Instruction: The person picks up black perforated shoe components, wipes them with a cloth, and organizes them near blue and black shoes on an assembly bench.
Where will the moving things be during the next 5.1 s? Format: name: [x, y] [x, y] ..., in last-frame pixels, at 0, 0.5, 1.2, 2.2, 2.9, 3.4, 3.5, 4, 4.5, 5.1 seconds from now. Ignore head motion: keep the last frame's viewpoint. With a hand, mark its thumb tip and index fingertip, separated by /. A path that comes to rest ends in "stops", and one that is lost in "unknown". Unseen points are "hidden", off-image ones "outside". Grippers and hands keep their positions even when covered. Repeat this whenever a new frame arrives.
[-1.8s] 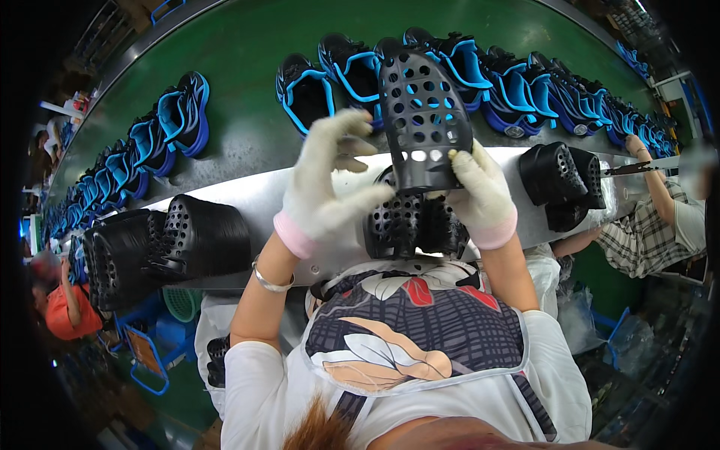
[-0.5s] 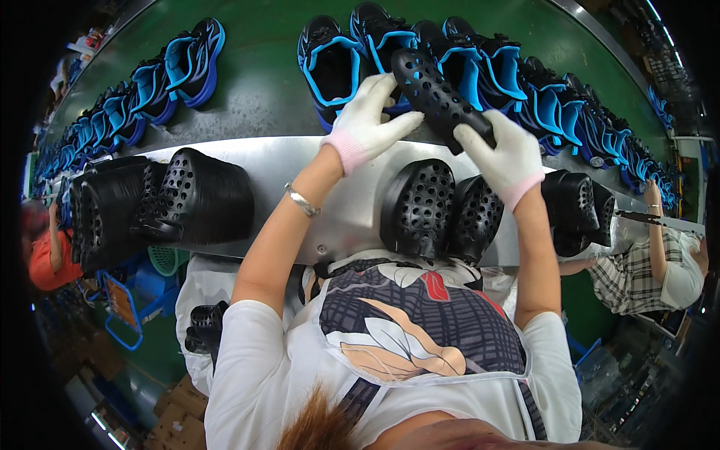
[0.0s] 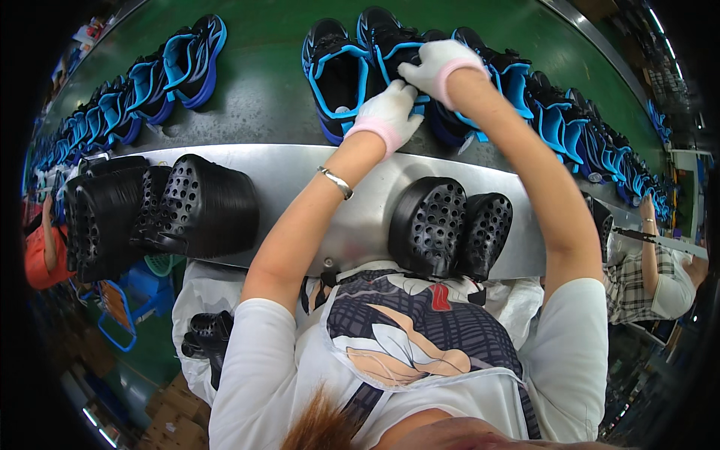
black and blue sneaker: [336, 77] [336, 77] [319, 71] [274, 31] [219, 82] stops
black and blue sneaker: [390, 47] [376, 50] [379, 65] [315, 69] [269, 90] stops
black perforated shoe insert: hidden hidden hidden hidden hidden hidden hidden [87, 202] [83, 210] [58, 191]
left hand: [419, 117]/[410, 94] [415, 122]/[397, 117] [395, 118]/[372, 121] [275, 51]/[269, 54] [133, 195]/[123, 176] [95, 256]/[89, 228] [92, 258]/[86, 228] [87, 243]/[76, 220] [85, 254]/[75, 236] [67, 225]/[48, 228]
right hand: [405, 67]/[426, 71] [377, 65]/[379, 61] [534, 176]/[530, 164] [512, 226]/[512, 221] [510, 224]/[513, 214] [514, 224]/[516, 211] [514, 225]/[517, 212] stops

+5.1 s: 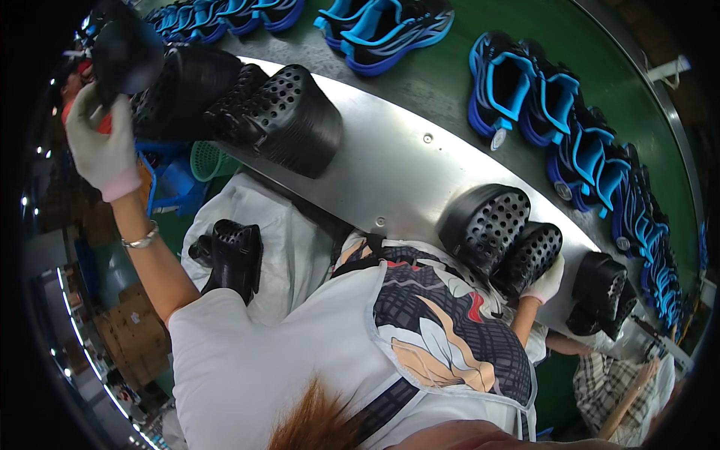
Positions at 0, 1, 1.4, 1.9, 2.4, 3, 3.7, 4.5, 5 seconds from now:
black perforated shoe insert: [124, 54] [548, 171] [492, 173] [500, 160] [527, 151] [529, 125] [506, 98] [484, 77] [527, 120]
black and blue sneaker: [499, 85] [499, 85] [499, 85] [499, 85] [499, 85] [478, 73] [472, 79] [458, 75] [455, 66]
left hand: [120, 89]/[97, 87] [500, 219]/[521, 162] [496, 147]/[520, 134] [511, 136]/[503, 123] [479, 110]/[480, 76] [497, 146]/[498, 131] [498, 156]/[488, 141] [492, 148]/[482, 129] [490, 118]/[462, 114]
right hand: [548, 257]/[552, 250] [567, 188]/[553, 169] [531, 186]/[518, 178] [486, 210]/[514, 192] [521, 189]/[536, 184] [550, 140]/[561, 143] [485, 99]/[491, 100] [480, 78]/[495, 84] [572, 125]/[573, 158]

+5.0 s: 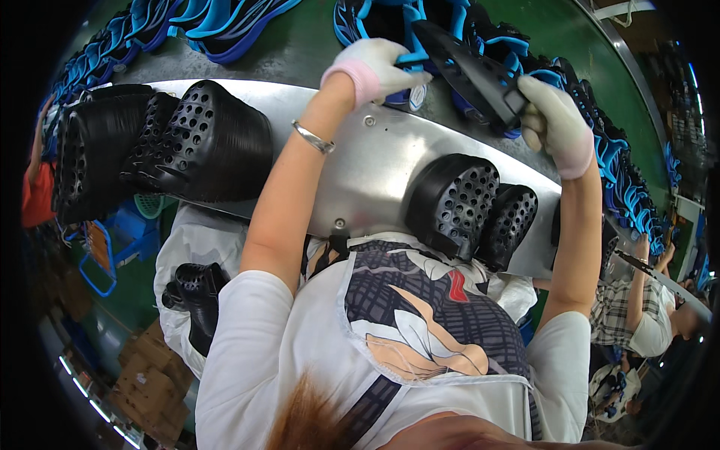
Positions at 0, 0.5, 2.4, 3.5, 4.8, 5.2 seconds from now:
black and blue sneaker: [197, 13] [197, 13] outside [262, 12] outside outside
black perforated shoe insert: [472, 77] [485, 117] [487, 123] [489, 129] [395, 145] [78, 146]
black and blue sneaker: [380, 32] [378, 20] outside stops
left hand: [429, 80]/[397, 82] [416, 36]/[386, 49] outside outside [333, 252]/[298, 121] [48, 230]/[73, 160]
right hand: [525, 75]/[531, 110] [531, 140]/[513, 159] [531, 159]/[513, 165] [535, 158]/[505, 156] [504, 129]/[456, 120] [477, 188]/[448, 182]

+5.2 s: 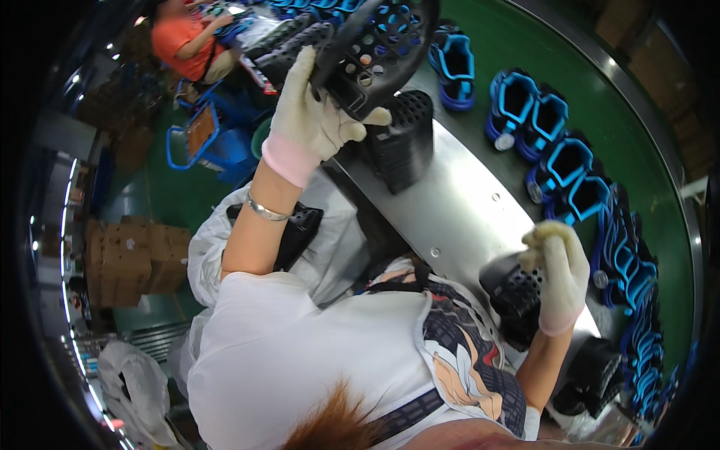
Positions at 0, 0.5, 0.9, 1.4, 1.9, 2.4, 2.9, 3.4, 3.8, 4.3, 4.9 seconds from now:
black perforated shoe insert: [377, 51] [199, 35] hidden hidden hidden hidden hidden hidden hidden hidden hidden
black and blue sneaker: [510, 108] [510, 108] [510, 108] [510, 108] [510, 108] [514, 84] [563, 160] [554, 181] [554, 186] [543, 183] [543, 183]
black and blue sneaker: [544, 124] [544, 124] [544, 124] [544, 124] [544, 124] [540, 104] [590, 191] [574, 201] stops
black and blue sneaker: [558, 166] [558, 166] [558, 166] [558, 166] [558, 166] [560, 149] [610, 232] [606, 230] [599, 234] [589, 208] [589, 208]
black and blue sneaker: [583, 196] [583, 196] [583, 196] [583, 196] [583, 196] [584, 180] [632, 253] [630, 247] [628, 249] [603, 237] [603, 237]
left hand: [298, 52]/[364, 51] [186, 48]/[201, 40] [235, 46]/[239, 45] [222, 49]/[221, 44] [436, 29]/[430, 3] [530, 141]/[519, 121] [584, 233]/[581, 211] [570, 131]/[571, 130] [569, 142]/[572, 128] [525, 192]/[529, 184] [553, 221]/[553, 216]
right hand: [553, 236]/[537, 231] [560, 263]/[546, 260] [551, 273]/[540, 268] [557, 282]/[546, 277] [577, 211]/[578, 199] [534, 186]/[539, 179] [591, 265]/[603, 260] [585, 259]/[598, 253] [590, 252]/[603, 242] [515, 326]/[547, 306] [528, 337]/[563, 311]

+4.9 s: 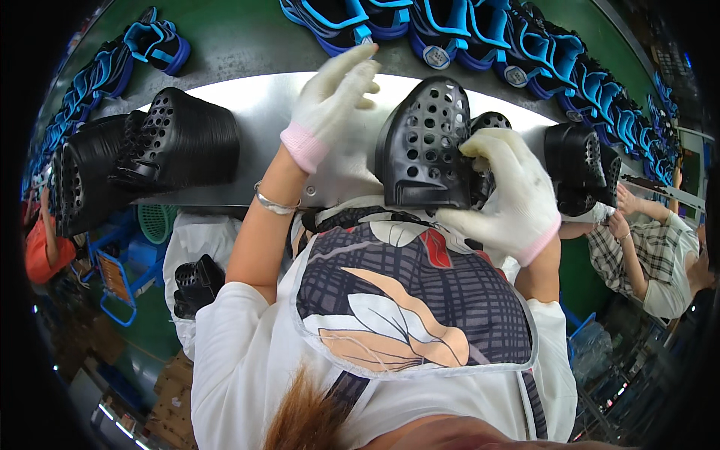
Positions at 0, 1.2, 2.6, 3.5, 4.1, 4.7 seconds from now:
black and blue sneaker: [332, 22] [294, 6] [253, 11] [220, 30] stops
black perforated shoe insert: [433, 141] [321, 2] hidden hidden hidden hidden
black perforated shoe insert: hidden hidden [490, 161] [477, 150] [405, 73] [431, 71]
left hand: [365, 64]/[376, 56] [337, 42]/[323, 28] [258, 25]/[244, 12] [370, 41]/[391, 42] [409, 68]/[422, 46] [337, 43]/[326, 10]
right hand: [446, 211]/[468, 151] outside [536, 119]/[534, 113] [456, 222]/[494, 158] [417, 138]/[442, 115] [452, 118]/[467, 119]

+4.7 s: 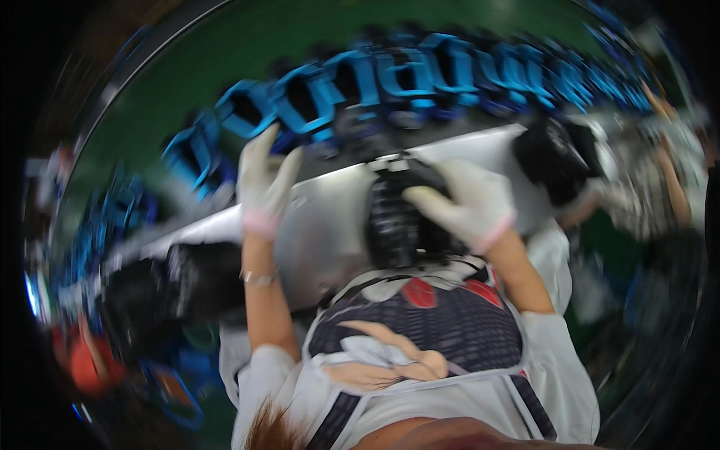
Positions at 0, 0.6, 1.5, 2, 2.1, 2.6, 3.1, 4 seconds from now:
black and blue sneaker: [250, 110] [235, 117] [231, 128] [232, 131] [231, 131] [198, 160] stops
black and blue sneaker: [306, 103] [306, 103] [306, 103] [306, 103] [306, 103] [306, 103] [284, 113] [267, 121]
black and blue sneaker: [354, 83] [354, 83] [354, 83] [354, 83] [354, 83] [354, 83] [341, 93] [313, 108]
black perforated shoe insert: [380, 152] [282, 116] hidden hidden hidden hidden hidden hidden
left hand: [296, 155]/[275, 127] [286, 134]/[277, 131] [287, 141]/[284, 147] [286, 144]/[280, 152] [283, 144]/[277, 153] [295, 137]/[279, 127] [320, 138]/[308, 137] [322, 184]/[314, 163]
right hand: [411, 191]/[430, 179] [289, 127]/[327, 108] [244, 132]/[258, 121] [239, 127]/[247, 119] [237, 134]/[242, 126] [329, 136]/[332, 110] [347, 132]/[342, 111] [397, 253]/[399, 214]

